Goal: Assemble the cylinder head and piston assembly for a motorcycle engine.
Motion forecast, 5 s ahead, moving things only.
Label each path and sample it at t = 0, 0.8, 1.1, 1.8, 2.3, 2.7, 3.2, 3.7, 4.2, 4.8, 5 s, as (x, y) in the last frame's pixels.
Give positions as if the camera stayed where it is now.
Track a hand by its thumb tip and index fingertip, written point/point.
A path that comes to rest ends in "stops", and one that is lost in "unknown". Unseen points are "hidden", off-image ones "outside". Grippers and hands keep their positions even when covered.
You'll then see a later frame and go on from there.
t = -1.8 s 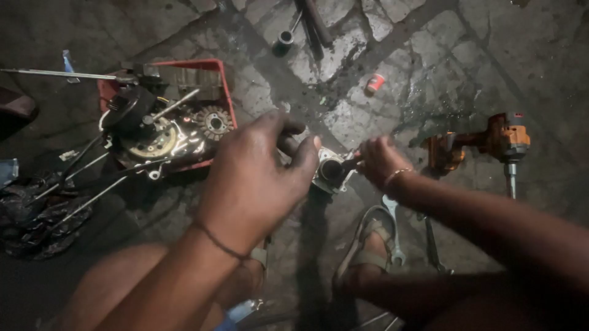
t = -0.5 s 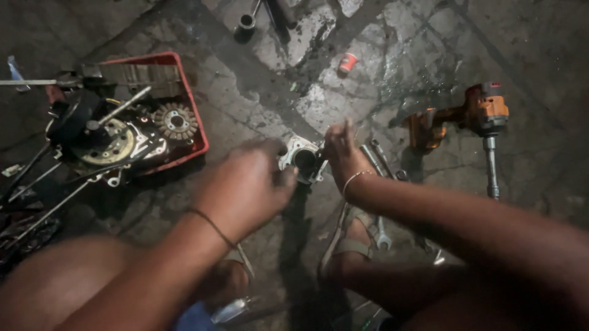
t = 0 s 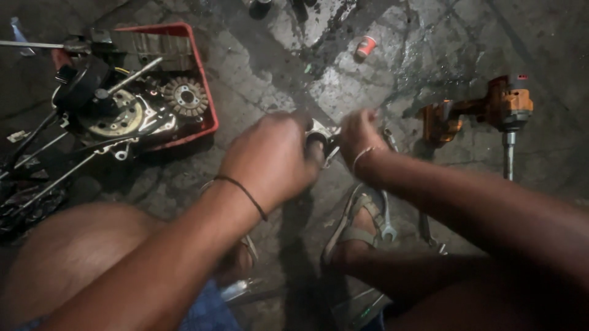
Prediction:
silver engine cylinder block: (318, 143) (324, 142) (315, 131) (296, 146) (307, 136) (307, 137) (308, 137) stops
red-handled pliers: (340, 140) (402, 218) (405, 215) (412, 207) (323, 184) (321, 180) (321, 178) (324, 176) (324, 177) (330, 175) (331, 173)
left hand: (321, 145)/(304, 139) (304, 153)/(301, 144) (359, 132)/(354, 117) (282, 122)/(264, 125) (294, 123)/(287, 119) (292, 123)/(285, 122) (296, 123)/(289, 120) (297, 118)/(289, 117) (301, 120)/(292, 121) (305, 123)/(294, 119) (305, 123)/(294, 119)
right hand: (361, 157)/(361, 132) (465, 265)/(460, 232) (410, 255)/(413, 243) (416, 252)/(406, 227) (332, 205)/(313, 188) (340, 203)/(310, 182) (342, 199)/(308, 183) (346, 194)/(310, 179) (344, 198)/(311, 180) (350, 189)/(315, 178) (355, 187)/(317, 176)

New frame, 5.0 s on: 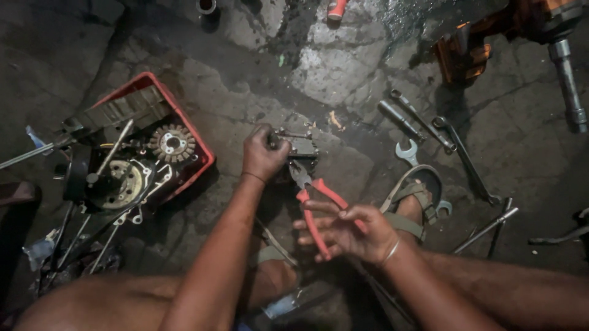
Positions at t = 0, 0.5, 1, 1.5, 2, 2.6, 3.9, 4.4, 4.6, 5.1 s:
silver engine cylinder block: (297, 154) (298, 153) (299, 155) (296, 153) (300, 154) (298, 153) (301, 148) (294, 174) (297, 178) (297, 167)
red-handled pliers: (316, 200) (314, 200) (311, 202) (305, 209) (318, 198) (306, 198) (315, 197) (342, 227) (364, 240) (388, 236)
left hand: (285, 139)/(272, 139) (282, 138)/(270, 141) (282, 141)/(270, 144) (281, 139)/(271, 143) (286, 135)/(274, 137) (291, 133)/(281, 134) (303, 135)/(290, 119) (294, 140)/(281, 137) (286, 140)/(274, 144) (285, 134)/(273, 131)
right hand: (344, 213)/(304, 205) (343, 213)/(305, 202) (338, 218)/(304, 209) (311, 244)/(293, 217) (334, 214)/(307, 205) (302, 220)/(293, 206) (312, 225)/(312, 218) (340, 266)/(337, 262) (368, 285)/(358, 291) (378, 288)/(370, 272)

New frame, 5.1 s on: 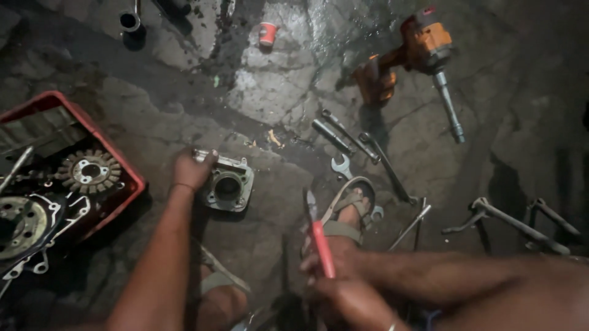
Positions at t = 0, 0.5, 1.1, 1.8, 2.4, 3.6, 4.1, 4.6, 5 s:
silver engine cylinder block: (228, 184) (223, 186) (223, 186) (224, 185) (256, 190) (241, 188) (239, 188) (240, 190) (244, 191)
red-handled pliers: (318, 236) (277, 207) (268, 198) (270, 187) (301, 193) (279, 200) (272, 182) (271, 183) (278, 190)
left hand: (212, 152)/(199, 150) (205, 154)/(191, 156) (202, 154)/(189, 159) (202, 154)/(188, 160) (231, 158)/(219, 159) (264, 208)/(233, 168) (258, 209)/(237, 166) (260, 208)/(240, 169) (264, 212)/(244, 173)
right hand: (315, 286)/(306, 273) (290, 245)/(281, 211) (283, 227)/(275, 199) (290, 210)/(289, 197) (321, 210)/(318, 202) (290, 216)/(281, 220) (277, 171)/(262, 176) (278, 182)/(276, 196) (286, 193)/(285, 207)

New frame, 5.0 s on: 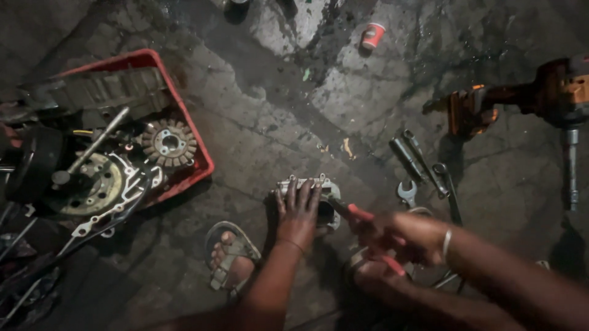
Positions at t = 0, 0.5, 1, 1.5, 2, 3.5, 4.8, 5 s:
silver engine cylinder block: (313, 204) (310, 205) (311, 204) (317, 194) (323, 198) stops
red-handled pliers: (362, 221) (362, 230) (376, 212) (372, 208) (442, 267) (379, 198) (370, 215) (372, 215)
left hand: (327, 230)/(318, 185) (329, 230)/(314, 183) (329, 230)/(316, 183) (329, 220)/(321, 176) (333, 226)/(327, 176) (334, 228)/(329, 181) (342, 224)/(325, 172) (339, 222)/(325, 173)
right hand: (373, 230)/(363, 239) (379, 248)/(359, 242) (389, 201)/(381, 215) (377, 220)/(381, 227) (449, 324)/(436, 303) (421, 213)/(391, 198) (382, 265)/(375, 219) (382, 265)/(377, 220)

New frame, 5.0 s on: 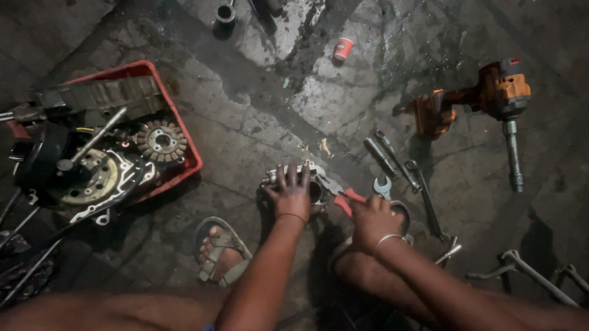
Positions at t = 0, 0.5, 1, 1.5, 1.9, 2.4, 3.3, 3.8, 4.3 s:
silver engine cylinder block: (303, 187) (305, 191) (308, 202) (305, 188) (304, 189) (307, 193) stops
red-handled pliers: (346, 196) (343, 202) (444, 261) (367, 214) (348, 186) (354, 201) (343, 205) (352, 206) (343, 210)
left hand: (320, 208)/(306, 164) (311, 203)/(306, 171) (315, 205)/(305, 175) (323, 206)/(293, 168) (318, 211)/(296, 174) (320, 213)/(297, 177) (316, 219)/(305, 172) stops
right hand: (356, 236)/(351, 200) (355, 235)/(354, 216) outside/(466, 290) (377, 242)/(367, 226) (364, 195)/(355, 204) (370, 221)/(362, 207) (356, 222)/(360, 221) (356, 218)/(360, 217) (351, 224)/(356, 221)

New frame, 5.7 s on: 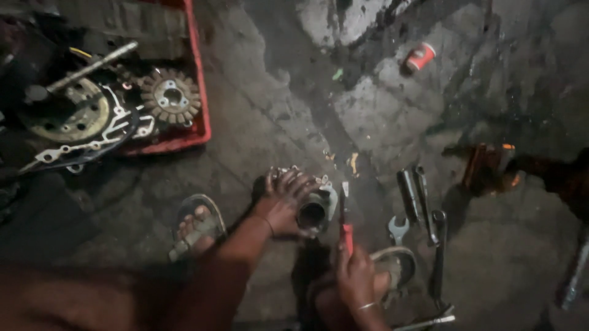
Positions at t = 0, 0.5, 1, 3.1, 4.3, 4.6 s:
silver engine cylinder block: (309, 207) (308, 207) (310, 207) (323, 203) stops
red-handled pliers: (346, 230) (359, 243) (355, 255) hidden (366, 214) (359, 215)
left hand: (308, 238)/(317, 183) (309, 239)/(318, 182) (311, 239)/(320, 184) (325, 234)/(333, 180) (325, 230)/(335, 180) (320, 221)/(335, 179)
right hand: (340, 248)/(345, 254) (354, 266)/(353, 255) (364, 276)/(349, 264) unknown

